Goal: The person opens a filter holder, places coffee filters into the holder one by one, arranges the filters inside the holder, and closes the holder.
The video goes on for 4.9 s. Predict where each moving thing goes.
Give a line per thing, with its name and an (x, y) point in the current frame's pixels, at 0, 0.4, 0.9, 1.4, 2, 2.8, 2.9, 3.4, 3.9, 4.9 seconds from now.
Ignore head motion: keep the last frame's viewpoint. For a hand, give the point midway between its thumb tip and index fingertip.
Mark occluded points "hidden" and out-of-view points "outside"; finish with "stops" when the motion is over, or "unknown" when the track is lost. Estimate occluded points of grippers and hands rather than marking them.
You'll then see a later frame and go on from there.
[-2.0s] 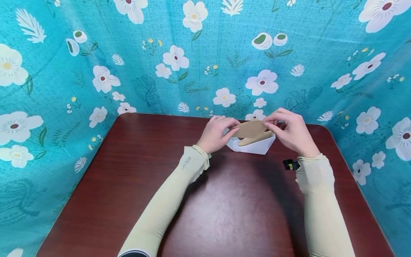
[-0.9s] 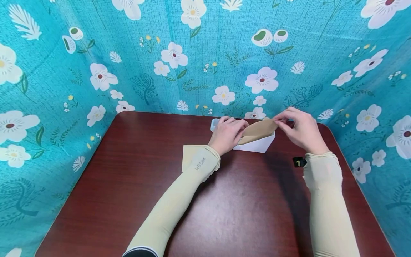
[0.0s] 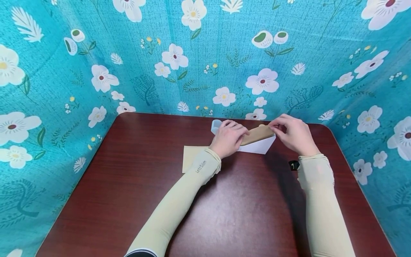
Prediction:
left hand: (249, 135) (252, 136) (253, 139) (252, 141) (252, 143) (251, 144) (251, 144) (248, 139) (226, 126) (190, 146)
right hand: (274, 128) (272, 130) (272, 132) (270, 133) (269, 134) (271, 134) (271, 134) (270, 132) (255, 125) (199, 143)

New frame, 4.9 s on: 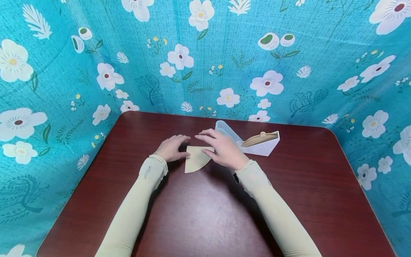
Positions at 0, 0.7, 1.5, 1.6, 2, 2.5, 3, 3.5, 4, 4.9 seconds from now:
brown paper coffee filter: (196, 158) (195, 159) (195, 155) (194, 152) (203, 140) (211, 137) (211, 131) (215, 134) (223, 133) (247, 131)
left hand: (194, 147) (195, 154) (193, 149) (194, 144) (197, 131) (206, 142) (202, 135) (203, 138) (212, 135) (236, 129)
right hand: (203, 144) (204, 153) (205, 148) (205, 145) (216, 133) (227, 131) (234, 128) (235, 135) (240, 131) (263, 126)

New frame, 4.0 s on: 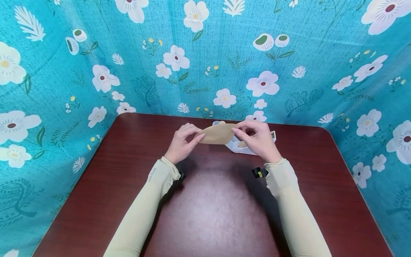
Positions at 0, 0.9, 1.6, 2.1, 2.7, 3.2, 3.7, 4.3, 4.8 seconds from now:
brown paper coffee filter: (218, 133) (240, 132) (259, 133) (261, 133) (259, 135) stops
left hand: (208, 135) (232, 130) (250, 139) (252, 141) (250, 142) stops
right hand: (236, 132) (259, 126) (278, 125) (279, 127) (276, 130) stops

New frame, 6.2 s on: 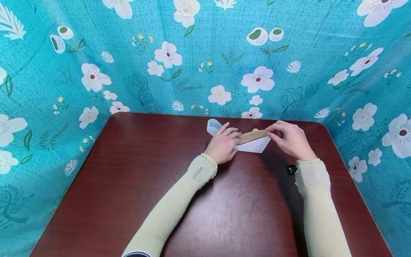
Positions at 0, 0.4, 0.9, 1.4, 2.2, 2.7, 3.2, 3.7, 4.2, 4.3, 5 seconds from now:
white filter holder with translucent lid: (252, 145) (252, 145) (252, 145) (252, 145) (252, 145) (245, 143) (244, 142) stops
left hand: (243, 145) (246, 144) (247, 145) (247, 144) (233, 129) (215, 128) (221, 131) (229, 133) (234, 134) (235, 134) (241, 136)
right hand: (270, 134) (268, 134) (269, 134) (269, 134) (270, 130) (271, 131) (267, 132) (260, 132) stops

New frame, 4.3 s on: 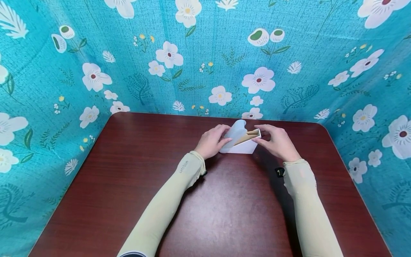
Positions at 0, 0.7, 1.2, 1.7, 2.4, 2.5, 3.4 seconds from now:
white filter holder with translucent lid: (240, 141) (242, 142) (243, 142) (238, 142) (223, 141) stops
left hand: (235, 134) (242, 136) (244, 138) (234, 142) (218, 143) stops
right hand: (258, 133) (258, 134) (256, 133) (254, 133) (238, 133) stops

